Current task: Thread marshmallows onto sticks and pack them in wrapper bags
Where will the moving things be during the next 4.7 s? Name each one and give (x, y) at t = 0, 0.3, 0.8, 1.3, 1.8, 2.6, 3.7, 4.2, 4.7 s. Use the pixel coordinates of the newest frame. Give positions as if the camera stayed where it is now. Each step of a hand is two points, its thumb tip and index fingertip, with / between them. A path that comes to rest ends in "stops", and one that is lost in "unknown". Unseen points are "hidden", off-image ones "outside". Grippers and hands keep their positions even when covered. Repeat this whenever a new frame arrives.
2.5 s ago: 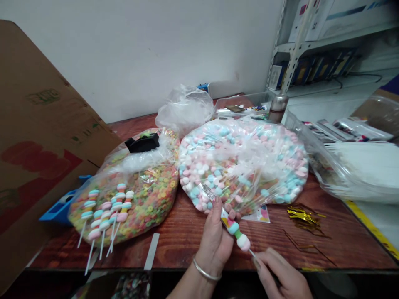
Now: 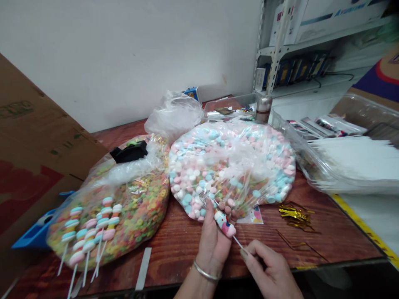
marshmallow skewer with green candy: (223, 222) (222, 220) (225, 219) (227, 216) (225, 217) (226, 215) (232, 210) (232, 212) (227, 213)
clear printed wrapper bag: (218, 216) (217, 212) (220, 212) (221, 206) (220, 209) (223, 212) (232, 210) (232, 212) (228, 214)
left hand: (210, 198)/(217, 203) (208, 197)/(218, 202) (217, 198)/(221, 201) (223, 202)/(229, 206) (218, 197)/(223, 201) (222, 203)/(226, 201) (244, 236)/(248, 236) (241, 227)/(245, 230) (242, 229)/(243, 226)
right hand: (245, 253)/(251, 271) (243, 245)/(244, 263) (244, 247)/(250, 263) (243, 243)/(244, 254) (242, 245)/(246, 258) (248, 231)/(254, 248) (250, 230)/(251, 244) (250, 239)/(248, 249) (250, 232)/(245, 230)

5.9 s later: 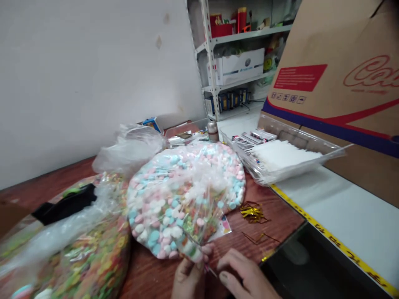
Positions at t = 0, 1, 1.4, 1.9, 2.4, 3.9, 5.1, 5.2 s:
marshmallow skewer with green candy: (193, 252) (220, 232) (223, 228) (221, 230) (213, 227) (181, 218) (176, 210) (179, 217)
clear printed wrapper bag: (191, 249) (220, 232) (223, 228) (221, 230) (213, 224) (181, 215) (176, 207) (178, 214)
gold twist tie: hidden (244, 231) (216, 244) (210, 250) (208, 248) hidden hidden hidden
large bag of pastel marshmallows: (188, 195) (188, 195) (188, 195) (188, 195) (188, 195) (189, 189) (196, 190) (196, 190)
left hand: (202, 257)/(202, 252) (207, 248)/(213, 244) (208, 251)/(213, 239) (205, 253)/(210, 242) (208, 243)/(210, 241) (190, 225)/(187, 220) (184, 225)/(180, 220) (186, 234)/(182, 229)
right hand: (222, 273)/(220, 280) (248, 240)/(249, 245) (218, 242)/(224, 259) (214, 248)/(220, 266) (214, 252)/(214, 258) (211, 200)/(211, 196) (206, 238)/(205, 234) (209, 249)/(205, 240)

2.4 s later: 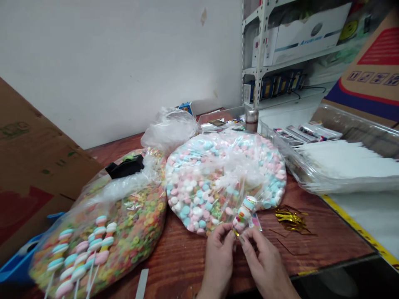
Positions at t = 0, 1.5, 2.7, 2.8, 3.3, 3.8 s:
marshmallow skewer with green candy: (243, 216) (212, 198) (208, 190) (210, 197) (219, 227) (228, 222)
clear printed wrapper bag: (244, 213) (212, 196) (208, 187) (209, 195) (218, 224) (229, 219)
gold twist tie: (237, 233) hidden hidden hidden (223, 246) (225, 242)
left hand: (238, 229)/(239, 228) (220, 207)/(217, 202) (214, 205)/(210, 200) (215, 213)/(212, 209) (228, 245)/(226, 238) (225, 243)/(227, 241)
right hand: (243, 239)/(241, 244) (243, 189)/(242, 186) (233, 223)/(232, 220) (234, 234)/(231, 224) (227, 258)/(226, 253) (230, 244)/(232, 254)

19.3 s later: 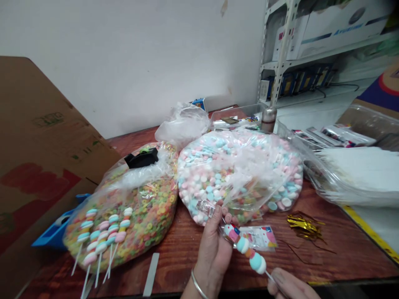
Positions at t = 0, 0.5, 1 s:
clear printed wrapper bag: (220, 222) (222, 222) (229, 231)
left hand: (222, 208)/(220, 203) (226, 208)/(222, 204) (228, 211)/(228, 207)

